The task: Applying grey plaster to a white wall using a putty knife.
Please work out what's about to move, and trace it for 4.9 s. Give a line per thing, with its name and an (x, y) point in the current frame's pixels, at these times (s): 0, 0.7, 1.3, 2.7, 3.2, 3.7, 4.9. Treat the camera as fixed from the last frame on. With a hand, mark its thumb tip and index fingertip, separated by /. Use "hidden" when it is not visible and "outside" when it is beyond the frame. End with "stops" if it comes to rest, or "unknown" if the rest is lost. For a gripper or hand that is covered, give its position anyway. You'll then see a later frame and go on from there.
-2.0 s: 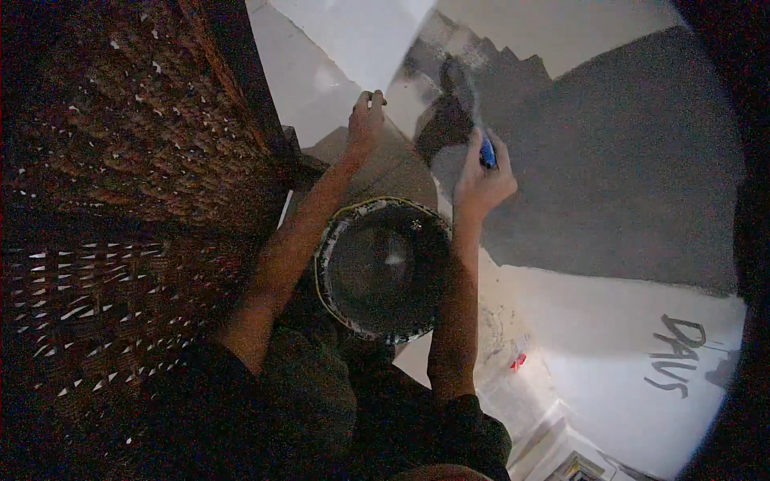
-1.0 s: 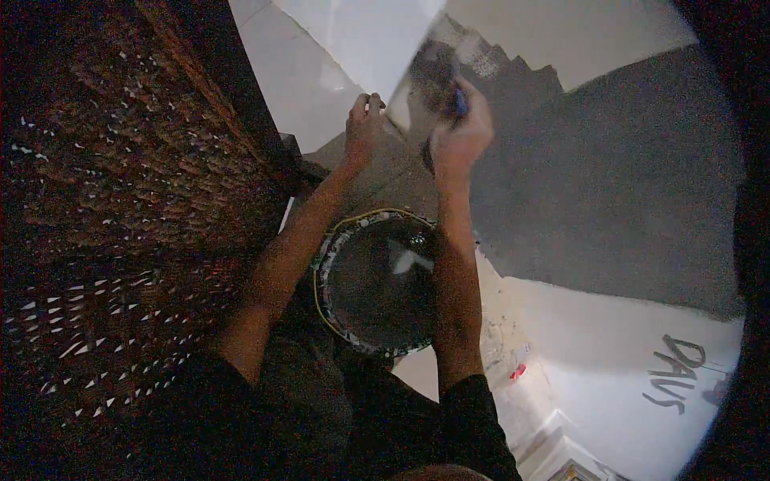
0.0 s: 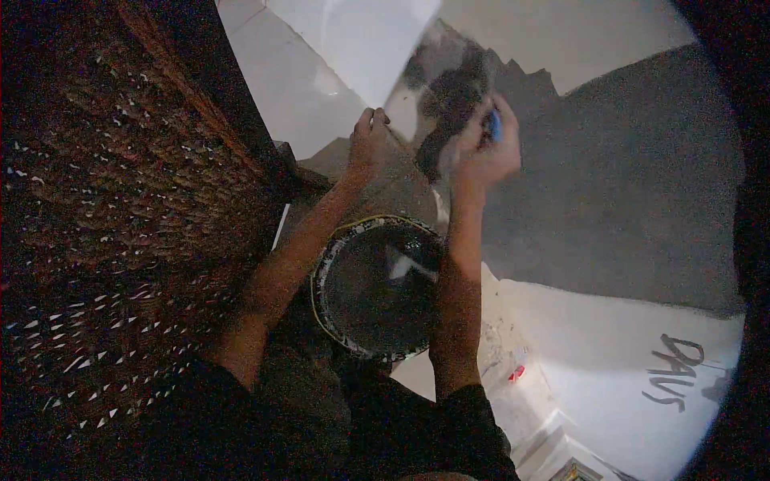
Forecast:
blue-handled paintbrush: (491, 101) (452, 83) (483, 80) (513, 88) (467, 54) (459, 46) (566, 164)
left hand: (378, 108)/(378, 118) (375, 105)/(378, 117) (373, 104)/(376, 114) (387, 111)/(391, 118) (379, 93)/(386, 104) (377, 91)/(385, 104) (385, 96)/(393, 109)
right hand: (479, 100)/(489, 93) (453, 83)/(463, 76) (480, 85)/(490, 83) (520, 101)/(527, 96) (468, 63)/(475, 55) (463, 53)/(472, 44) (559, 166)/(563, 161)

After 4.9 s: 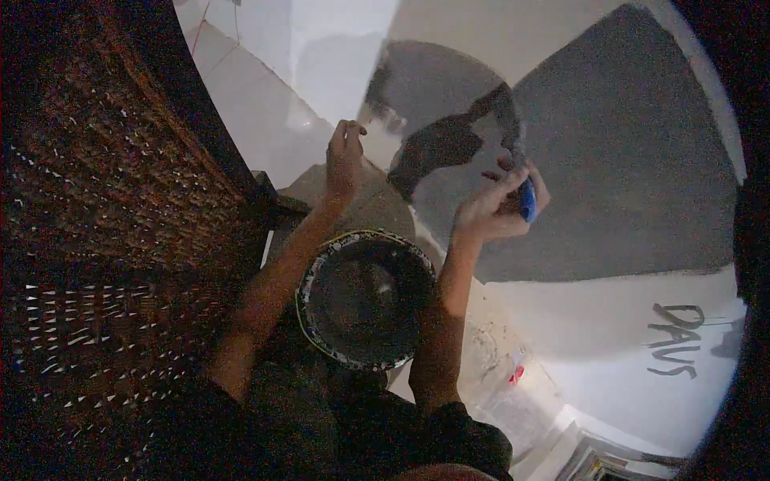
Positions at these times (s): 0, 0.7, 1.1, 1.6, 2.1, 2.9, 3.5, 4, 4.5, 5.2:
blue-handled paintbrush: (520, 156) (489, 133) (510, 144) (532, 155) (544, 176) (632, 176) (452, 184) (434, 186) (412, 153) (440, 186)
left hand: (353, 121)/(362, 132) (357, 127)/(367, 138) (361, 133)/(373, 145) (377, 138)/(387, 154) (382, 140)/(388, 152) (371, 137)/(381, 145) (351, 122)/(367, 134) (369, 126)/(380, 140) (378, 188)/(376, 180) (365, 217)/(373, 218)
right hand: (513, 159)/(518, 154) (505, 150)/(512, 148) (520, 156)/(525, 154) (532, 163)/(538, 163) (542, 180)/(547, 179) (612, 178)/(631, 168) (449, 209)/(437, 193) (430, 207)/(418, 187) (439, 175)/(424, 150) (440, 199)/(429, 179)

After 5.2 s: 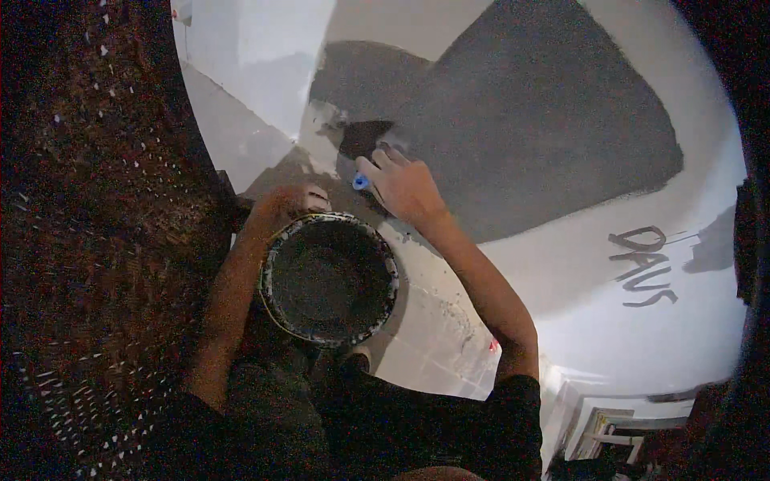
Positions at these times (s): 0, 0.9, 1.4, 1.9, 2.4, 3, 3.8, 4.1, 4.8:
blue-handled paintbrush: (378, 160) (408, 108) (371, 244) (326, 290) (340, 271) (394, 268) (377, 277) (357, 269) (348, 263)
left hand: (319, 210)/(327, 210) (333, 209)/(326, 216) (303, 260)/(304, 258) (326, 207)/(338, 209) (309, 179)/(327, 173) (375, 203)/(364, 214) (377, 271)/(383, 254) (353, 260)/(350, 252) (339, 252)/(335, 240)
right hand: (379, 171)/(367, 156) (391, 139)/(384, 115) (351, 251)/(349, 240) (322, 294)/(321, 281) (345, 262)/(342, 259) (406, 263)/(399, 272) (371, 290)/(367, 270) (346, 277)/(341, 268) (346, 274)/(343, 255)

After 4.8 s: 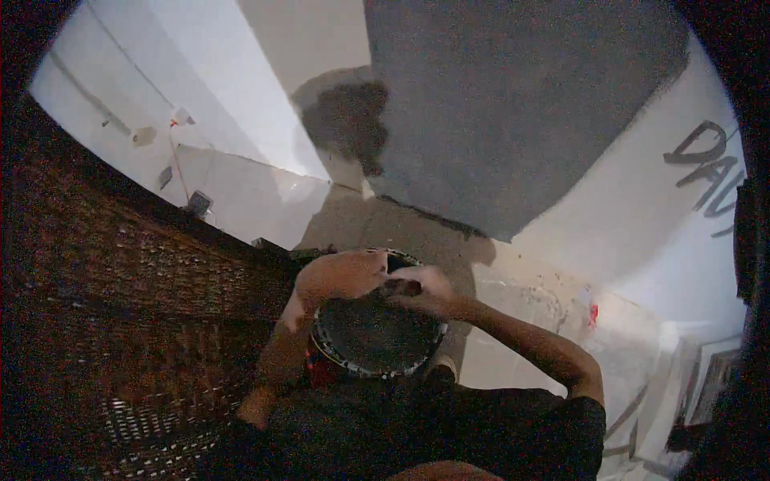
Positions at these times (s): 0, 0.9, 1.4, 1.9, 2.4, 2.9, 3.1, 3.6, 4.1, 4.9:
blue-handled paintbrush: (395, 286) (367, 295) (366, 259) (375, 119) outside outside (362, 4) (361, 31) (362, 77) (386, 148)
grey-stained bucket with yellow handle: (377, 316) (377, 316) (377, 316) (377, 316) (377, 316) (377, 316) (377, 316) (377, 315) (380, 317) (516, 298)
left hand: (383, 278)/(379, 266) (339, 257)/(351, 275) (329, 244)/(339, 246) (316, 152)/(334, 138) (315, 54)/(329, 42) (334, 41)/(351, 37) (341, 51)/(358, 59) (350, 70)/(359, 83) (353, 112)/(365, 124) (376, 173)/(384, 182)
right hand: (392, 299)/(386, 280) (441, 271)/(443, 277) (469, 259)/(470, 267) (465, 249)/(467, 242) (417, 230)/(419, 215) (425, 231)/(430, 223) (417, 251)/(427, 226) (423, 272)/(426, 254) (426, 274)/(428, 267) (567, 278)/(566, 281)

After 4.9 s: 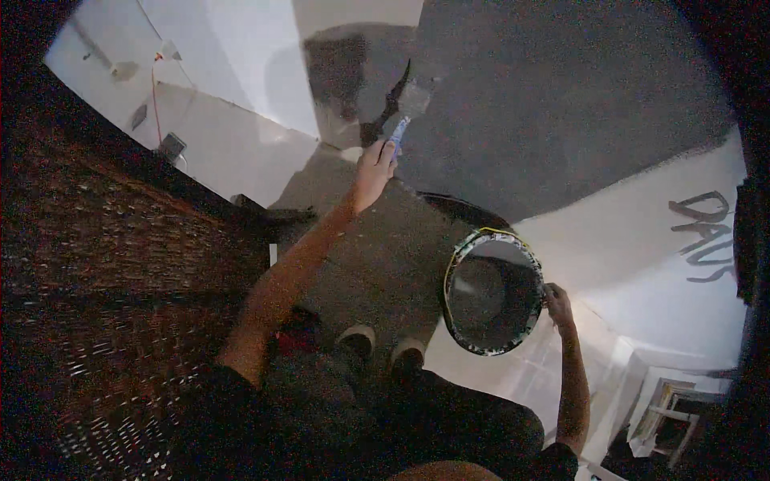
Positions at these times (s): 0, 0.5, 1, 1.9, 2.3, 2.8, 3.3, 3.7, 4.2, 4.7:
blue-handled paintbrush: (405, 118) (397, 158) (387, 180) (406, 218) (367, 199) (411, 224) (384, 207) (372, 210) (417, 158) outside
left hand: (390, 141)/(394, 152) (389, 177)/(388, 181) (372, 207)/(368, 195) (397, 240)/(395, 231) (355, 230)/(356, 215) (404, 247)/(400, 236) (375, 224)/(372, 225) (366, 230)/(362, 218) (405, 190)/(399, 175) (480, 25)/(470, 28)
right hand: (544, 284)/(541, 287) (479, 236)/(482, 230) (383, 208)/(383, 216) (399, 227)/(398, 230) (364, 208)/(361, 212) (408, 230)/(401, 235) (379, 220)/(374, 228) (373, 227)/(369, 230) (406, 173)/(405, 173) (484, 3)/(485, 11)

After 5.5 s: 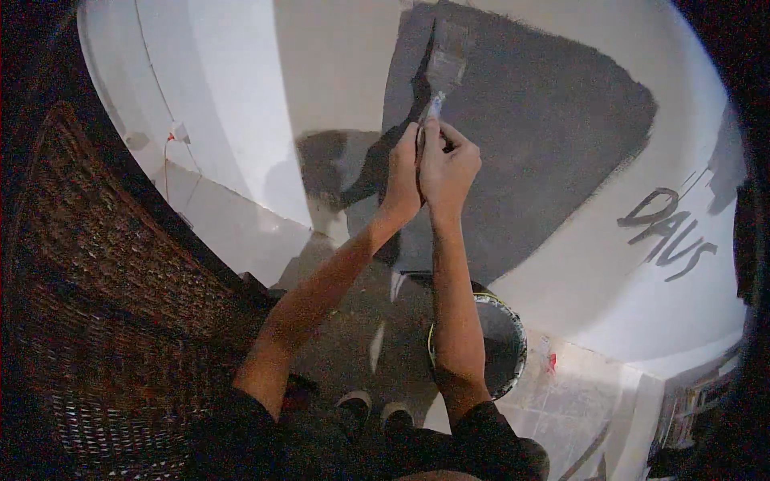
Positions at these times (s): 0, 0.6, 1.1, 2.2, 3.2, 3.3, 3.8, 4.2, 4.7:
blue-handled paintbrush: (440, 94) (422, 140) (407, 188) (376, 269) (395, 310) (404, 315) (377, 295) (395, 273) (456, 116)
left hand: (433, 140)/(429, 141) (414, 184)/(411, 180) (397, 219)/(396, 219) (369, 306)/(367, 289) (373, 338)/(377, 322) (368, 341)/(372, 325) (373, 321)/(370, 309) (381, 314)/(381, 302) (441, 158)/(442, 155)
right hand: (434, 118)/(433, 125) (415, 163)/(416, 166) (401, 209)/(401, 211) (373, 278)/(371, 287) (388, 309)/(395, 315) (388, 309)/(396, 316) (378, 308)/(383, 315) (387, 289)/(386, 293) (448, 148)/(449, 151)

